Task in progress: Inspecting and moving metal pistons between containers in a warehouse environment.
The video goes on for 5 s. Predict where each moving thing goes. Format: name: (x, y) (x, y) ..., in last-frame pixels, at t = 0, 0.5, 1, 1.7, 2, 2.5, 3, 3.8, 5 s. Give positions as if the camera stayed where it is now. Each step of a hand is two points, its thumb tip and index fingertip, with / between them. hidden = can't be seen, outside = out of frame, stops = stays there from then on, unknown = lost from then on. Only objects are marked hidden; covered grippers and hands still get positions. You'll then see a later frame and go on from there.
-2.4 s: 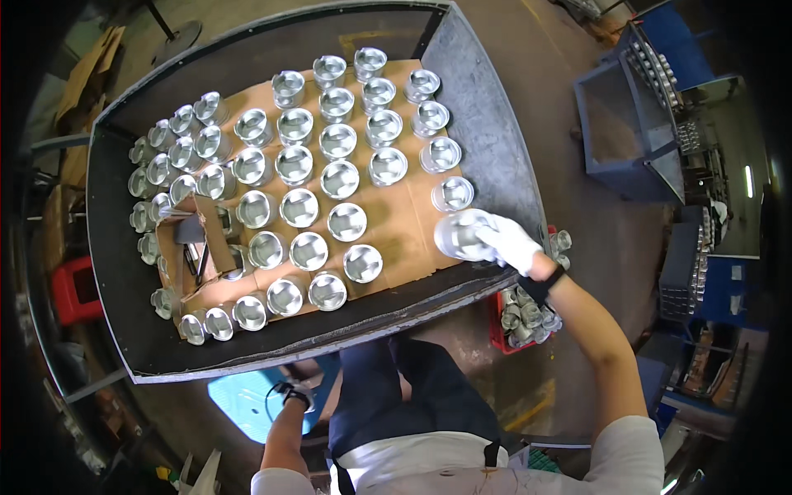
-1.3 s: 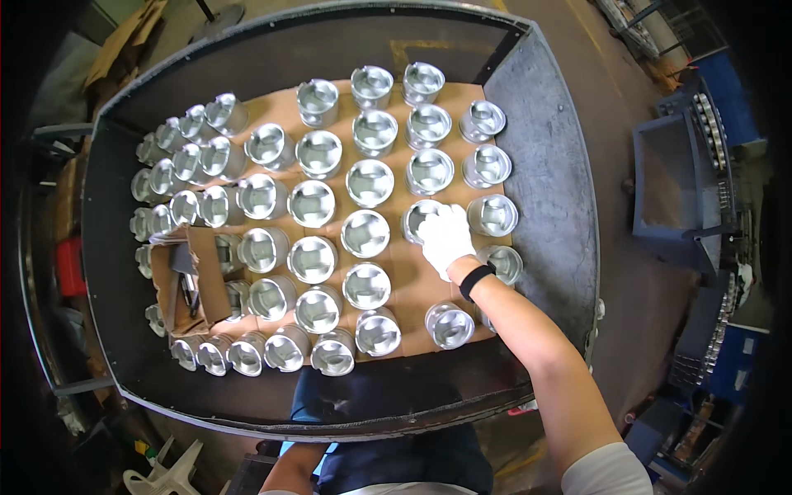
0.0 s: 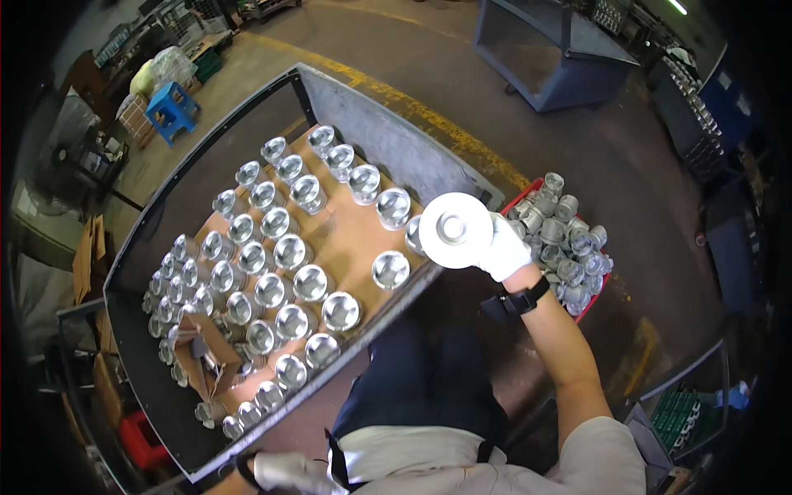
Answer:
silver metal piston: (455, 230) (428, 410) (401, 400) (401, 388) (399, 374) (393, 381) (388, 379) (333, 359) (283, 352)
left hand: (317, 493)/(316, 493) (396, 335)/(433, 326) (393, 347)/(433, 344) (377, 334)/(422, 328) (384, 321)/(426, 313) (371, 322)/(410, 304) (361, 313)/(413, 307) (385, 338)/(365, 291) (278, 352)/(269, 307)
right hand: (476, 216)/(463, 214) (445, 310)/(429, 315) (439, 290)/(419, 297) (432, 287)/(409, 290) (450, 291)/(435, 280) (436, 309)/(426, 296) (439, 321)/(440, 312) (398, 291)/(394, 272) (318, 277)/(316, 270)

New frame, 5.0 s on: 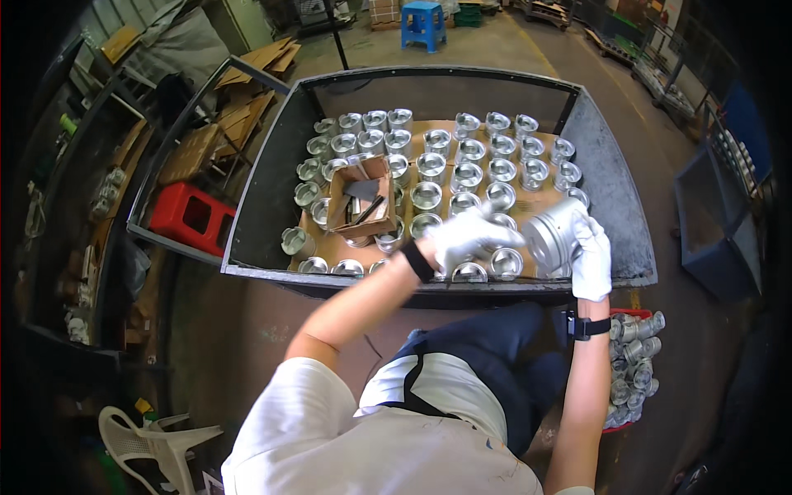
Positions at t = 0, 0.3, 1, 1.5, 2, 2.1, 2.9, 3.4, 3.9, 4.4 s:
silver metal piston: (556, 235) (560, 236) (540, 236) (523, 234) (538, 246) (537, 247) (518, 220) (495, 220) stops
thin flat metal blade: hidden hidden hidden (494, 121) (559, 165) (560, 166) (588, 218) (502, 235) (499, 237) (497, 239)
left hand: (513, 238)/(500, 210) (377, 199)/(366, 197) (369, 207)/(361, 206) (489, 144)/(501, 152) (547, 188)/(554, 186) (548, 193)/(556, 188) (531, 169)/(535, 171) (513, 172)/(519, 169) (515, 179)/(519, 179) (516, 182)/(519, 181)
right hand: (574, 220)/(569, 216) (581, 217)/(578, 213) (554, 230)/(550, 220) (542, 203)/(535, 201) (573, 200)/(555, 197) (570, 199)/(552, 195) (590, 236)/(585, 216) (522, 274)/(520, 253) (515, 274)/(516, 254) (514, 276)/(514, 258)

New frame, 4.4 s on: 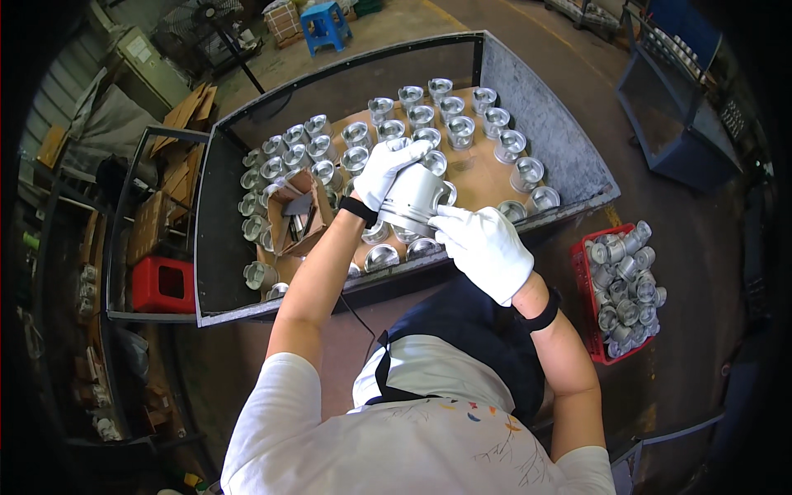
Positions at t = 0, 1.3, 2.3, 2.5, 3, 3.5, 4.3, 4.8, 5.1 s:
silver metal piston: (415, 199) (413, 201) (455, 190) (468, 186) (457, 175) (437, 163) (451, 142) (469, 140) (467, 138)
thin flat metal blade: (417, 212) (417, 215) (499, 134) (502, 137) (525, 133) (461, 170) (542, 143) (460, 167) (457, 167)
left hand: (422, 149)/(426, 146) (423, 150)/(427, 151) (444, 152)/(470, 157) (440, 155)/(458, 152) (432, 146)/(462, 157) (414, 146)/(442, 148) (424, 118)/(453, 120) (450, 124)/(479, 125) (448, 124)/(473, 124)
right hand: (448, 242)/(441, 224) (452, 242)/(442, 229) (479, 160)/(477, 153) (485, 156)/(481, 151) (502, 145)/(499, 143) (466, 189)/(468, 175) (532, 162)/(530, 156) (479, 181)/(479, 172) (475, 178)/(476, 177)

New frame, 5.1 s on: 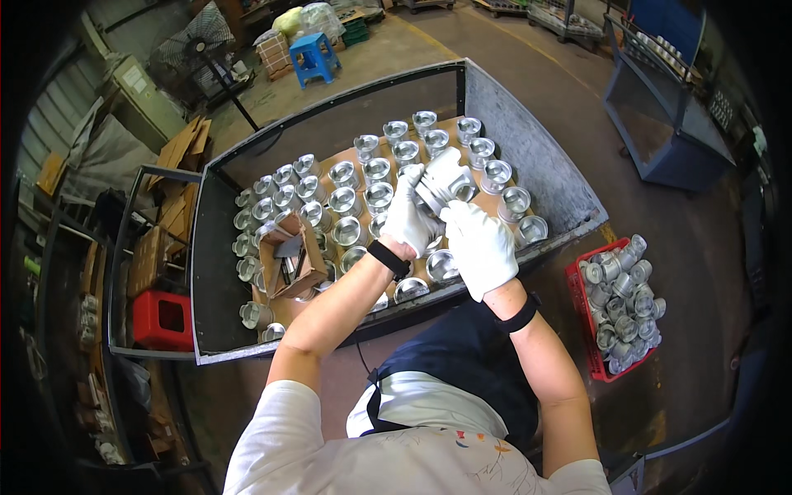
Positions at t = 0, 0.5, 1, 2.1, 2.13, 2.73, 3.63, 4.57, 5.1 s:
silver metal piston: (444, 181) (439, 183) (434, 185) (360, 221) (362, 217) (438, 199) (472, 221) (480, 222) (480, 222)
silver metal piston: (446, 163) (446, 163) (446, 163) (446, 163) (446, 163) (446, 163) (446, 163) (450, 167) (481, 172)
left hand: (424, 168)/(450, 165) (421, 168)/(442, 169) (417, 172)/(439, 170) (348, 199)/(380, 191) (343, 198)/(376, 190) (410, 175)/(441, 173) (468, 228)/(469, 223) (445, 158)/(447, 165) (451, 161)/(467, 170)
right hand: (453, 222)/(454, 221) (450, 222)/(452, 223) (448, 227)/(448, 222) (326, 157)/(328, 142) (351, 136)/(352, 122) (465, 203)/(461, 206) (523, 218)/(525, 221) (524, 222)/(528, 224) (515, 197)/(513, 188)

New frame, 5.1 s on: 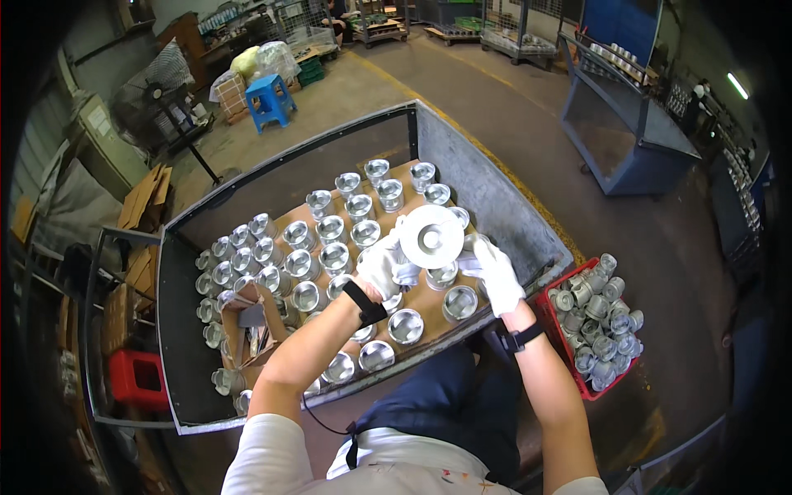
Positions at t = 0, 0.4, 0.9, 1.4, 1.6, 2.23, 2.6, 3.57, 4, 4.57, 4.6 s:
silver metal piston: (432, 236) (421, 267) (420, 301) (424, 293) (426, 291) (415, 292) (429, 297) (419, 273) (345, 226) (392, 185) (393, 193)
left hand: (400, 226)/(418, 234) (393, 260)/(405, 277) (399, 260)/(417, 280) (392, 267)/(431, 267) (398, 276)/(421, 267) (384, 265)/(426, 270) (401, 279)/(423, 275) (402, 264)/(400, 283) (314, 233)/(327, 235) (356, 199)/(360, 203) (375, 204)/(379, 207)
right hand: (471, 254)/(468, 244) (451, 248)/(432, 242) (453, 263)/(433, 258) (459, 273)/(452, 262) (447, 274)/(444, 263) (437, 282)/(441, 283) (429, 255)/(431, 264) (440, 259)/(448, 261) (485, 248)/(480, 252) (489, 264)/(491, 265) (495, 264)/(498, 265)

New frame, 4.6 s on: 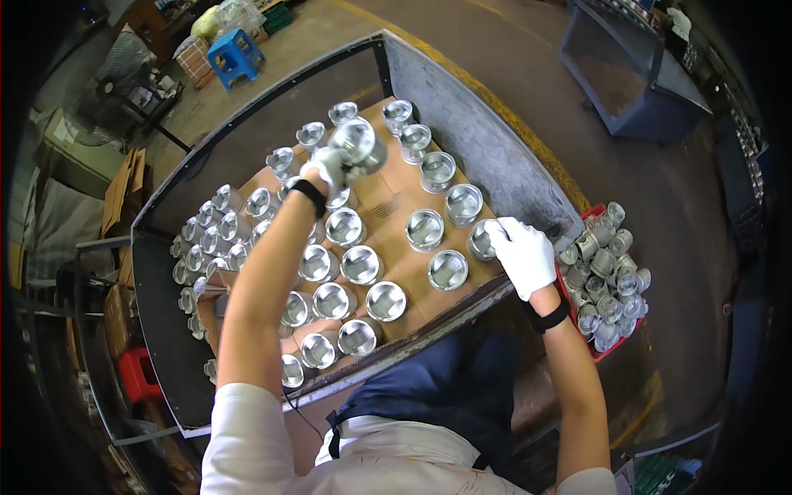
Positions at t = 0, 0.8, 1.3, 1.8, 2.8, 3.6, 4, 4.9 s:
silver metal piston: (356, 145) (393, 189) stops
left hand: (338, 160)/(344, 163) (353, 212)/(352, 227) (334, 477)/(330, 458) (348, 470)/(341, 462) (286, 462)/(274, 458) (305, 430)/(316, 410) (310, 107)/(310, 108) (344, 129)/(348, 127)
right hand: (488, 233)/(491, 233) (493, 238)/(499, 245) (501, 226)/(506, 226) (533, 432)/(534, 428) (501, 470)/(502, 468) (564, 293)/(565, 277) (504, 245)/(513, 248) (503, 248)/(506, 241)

